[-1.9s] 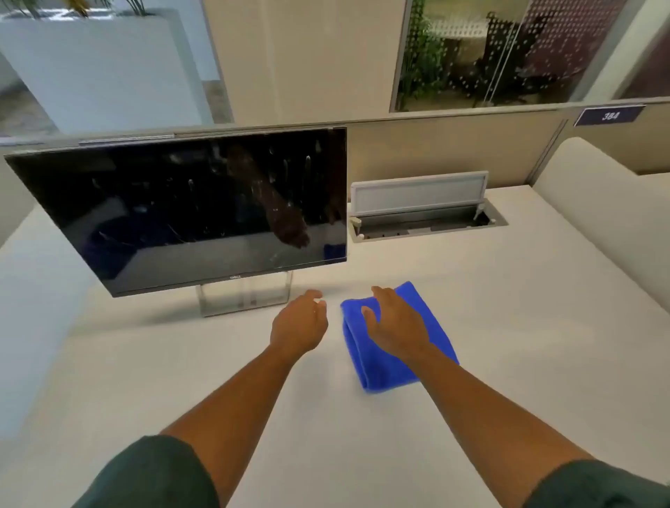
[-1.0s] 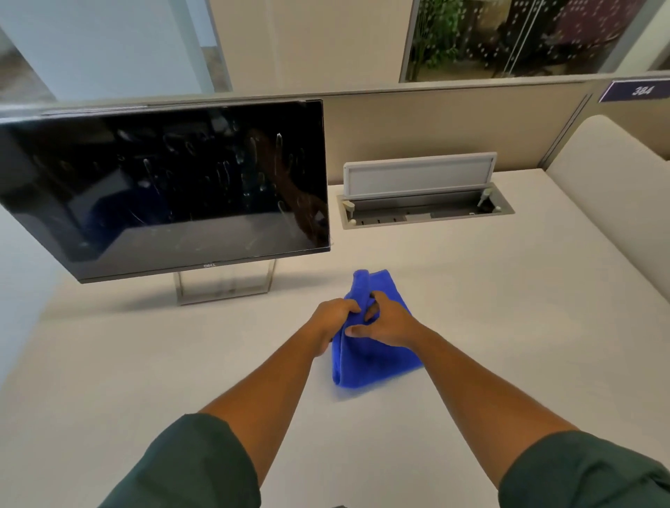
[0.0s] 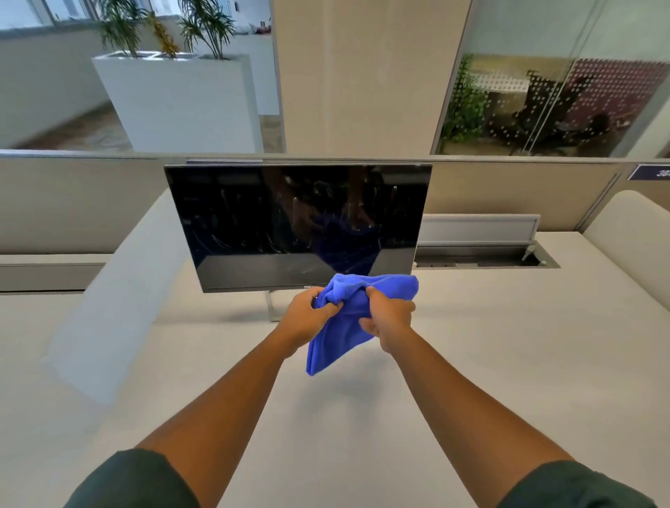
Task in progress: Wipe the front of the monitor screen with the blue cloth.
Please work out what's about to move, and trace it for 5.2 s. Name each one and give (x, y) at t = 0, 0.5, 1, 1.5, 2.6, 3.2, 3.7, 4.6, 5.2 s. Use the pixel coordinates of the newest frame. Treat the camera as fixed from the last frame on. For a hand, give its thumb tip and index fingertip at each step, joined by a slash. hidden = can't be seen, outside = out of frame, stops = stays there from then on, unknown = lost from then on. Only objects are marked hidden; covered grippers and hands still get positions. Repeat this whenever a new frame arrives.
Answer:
blue cloth: (349, 312) (282, 304) (211, 292) (181, 234) (211, 229) (285, 230) (225, 265) (240, 278) (213, 227)
left hand: (341, 300)/(338, 299) (295, 274)/(300, 282) (198, 207)/(208, 225) (160, 165)/(169, 156) (161, 160)/(180, 180) (165, 164)/(180, 171) (161, 158)/(184, 184) stops
right hand: (368, 288)/(387, 301) (273, 336)/(288, 294) (247, 252)/(255, 250) (205, 197)/(201, 180) (224, 199)/(226, 173) (307, 201)/(317, 183) (219, 261)/(203, 242) (227, 278)/(214, 272) (236, 200)/(244, 179)

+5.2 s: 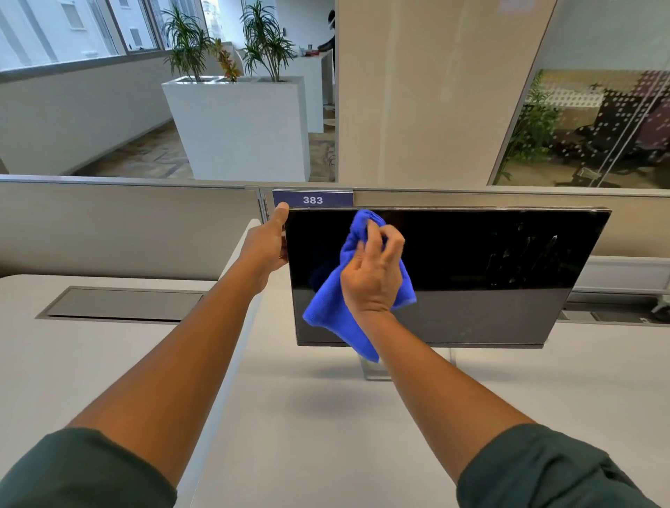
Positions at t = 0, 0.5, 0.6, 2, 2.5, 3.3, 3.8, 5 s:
blue cloth: (351, 291) (337, 309) (344, 303) (431, 291) (364, 297) (506, 291) (473, 292) (535, 283)
right hand: (361, 249)/(368, 224) (329, 282)/(319, 257) (350, 263)/(349, 239) (462, 243)/(468, 225) (370, 244)/(364, 234) (535, 249)/(543, 229) (480, 246)/(486, 223) (556, 241)/(566, 217)

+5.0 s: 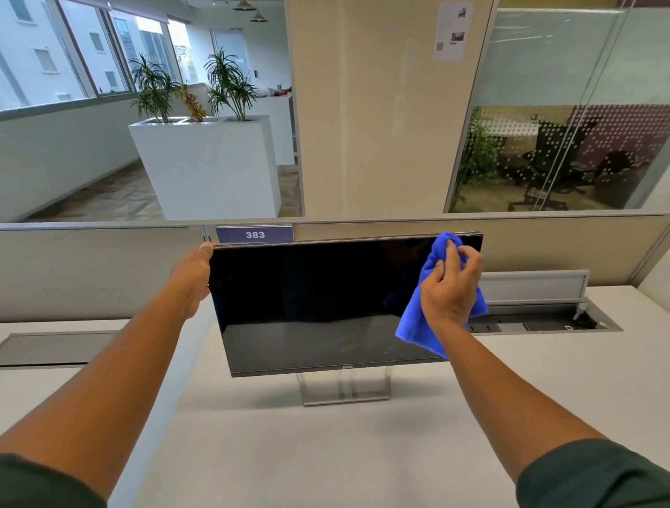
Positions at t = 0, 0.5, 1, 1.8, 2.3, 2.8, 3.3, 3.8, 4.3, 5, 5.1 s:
blue cloth: (431, 302) (427, 308) (413, 341) (424, 354) (340, 359) (383, 374) (306, 387) (402, 380) (299, 391) (245, 405) (258, 406)
right hand: (443, 264)/(450, 243) (438, 276)/(440, 251) (446, 309)/(459, 303) (440, 322)/(450, 306) (360, 324)/(354, 309) (407, 341)/(417, 330) (327, 352)/(318, 343) (424, 343)/(436, 334) (313, 361)/(304, 351) (238, 365)/(240, 367) (247, 365)/(249, 369)

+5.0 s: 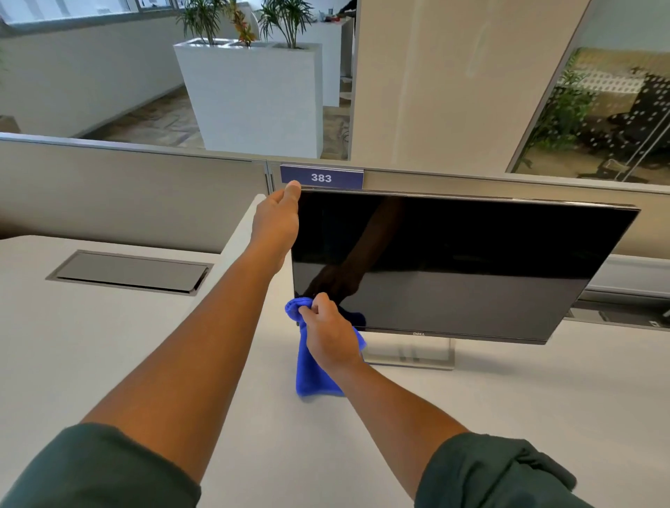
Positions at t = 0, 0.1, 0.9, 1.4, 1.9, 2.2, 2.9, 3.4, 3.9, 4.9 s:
blue cloth: (314, 356) (328, 360) (338, 348) (320, 268) (303, 266) (323, 265) (355, 273) (445, 279) (479, 278) (534, 284)
left hand: (294, 181)/(297, 191) (294, 181)/(297, 190) (293, 181)/(298, 192) (293, 182)/(303, 198) (295, 185)/(307, 198) (294, 182)/(301, 195) (295, 178)/(294, 180) (290, 181)/(304, 199) (403, 187)/(398, 204) (453, 190)/(442, 217)
right hand: (309, 315)/(310, 318) (317, 317)/(319, 321) (336, 304)/(336, 302) (333, 200)/(335, 195) (313, 204)/(310, 188) (328, 203)/(317, 183) (366, 212)/(354, 188) (462, 219)/(454, 204) (505, 219)/(500, 205) (570, 219)/(561, 205)

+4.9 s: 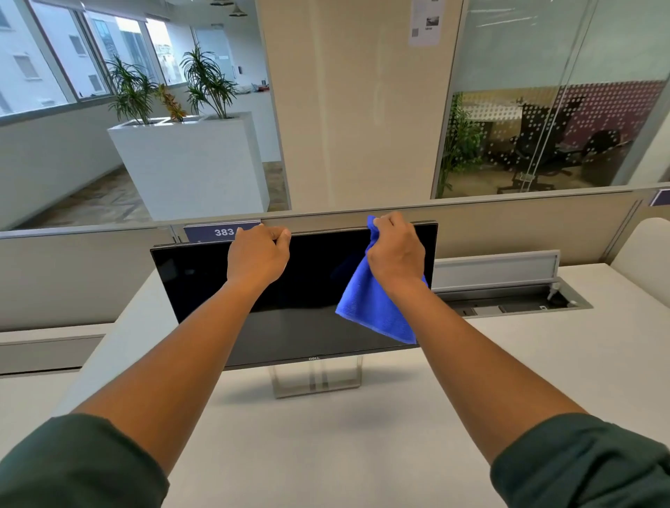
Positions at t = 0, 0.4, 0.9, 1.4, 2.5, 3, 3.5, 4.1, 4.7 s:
blue cloth: (374, 293) (381, 292) (415, 287) (413, 281) (406, 378) (409, 293) (410, 347) (412, 356) (420, 278)
left hand: (285, 229)/(287, 252) (298, 229)/(303, 246) (363, 225)/(362, 230) (371, 227)/(372, 229) (373, 228)/(370, 219) (374, 229)/(370, 219) stops
right hand: (384, 236)/(379, 227) (390, 237)/(377, 226) (443, 241)/(440, 249) (440, 229)/(431, 221) (430, 338)/(428, 340) (438, 246)/(433, 246) (432, 308)/(427, 312) (431, 317)/(430, 316) (432, 222)/(423, 218)

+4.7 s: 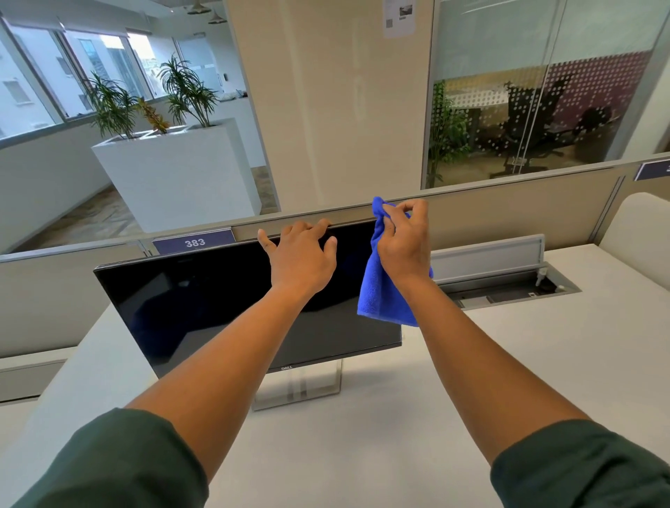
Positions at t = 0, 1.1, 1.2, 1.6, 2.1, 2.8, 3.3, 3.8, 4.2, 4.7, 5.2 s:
blue cloth: (382, 278) (298, 298) (278, 302) (211, 315) (139, 329) (106, 298) (108, 299) (12, 313) (104, 319) (127, 327) (124, 323)
left hand: (332, 234)/(326, 219) (223, 268)/(198, 236) (199, 274)/(176, 240) (130, 277)/(103, 258) (81, 275)/(84, 254) (82, 257)/(68, 232) (81, 254)/(72, 270) (1, 277)/(6, 282) (60, 267)/(98, 276) (99, 280)/(116, 286) (97, 272)/(117, 282)
right hand: (389, 218)/(382, 214) (271, 235)/(276, 244) (250, 238)/(256, 247) (179, 251)/(182, 257) (104, 268)/(106, 278) (103, 232)/(96, 231) (114, 248)/(107, 236) (119, 245)/(113, 245) (134, 250)/(144, 266) (130, 252)/(140, 264) (128, 251)/(137, 260)

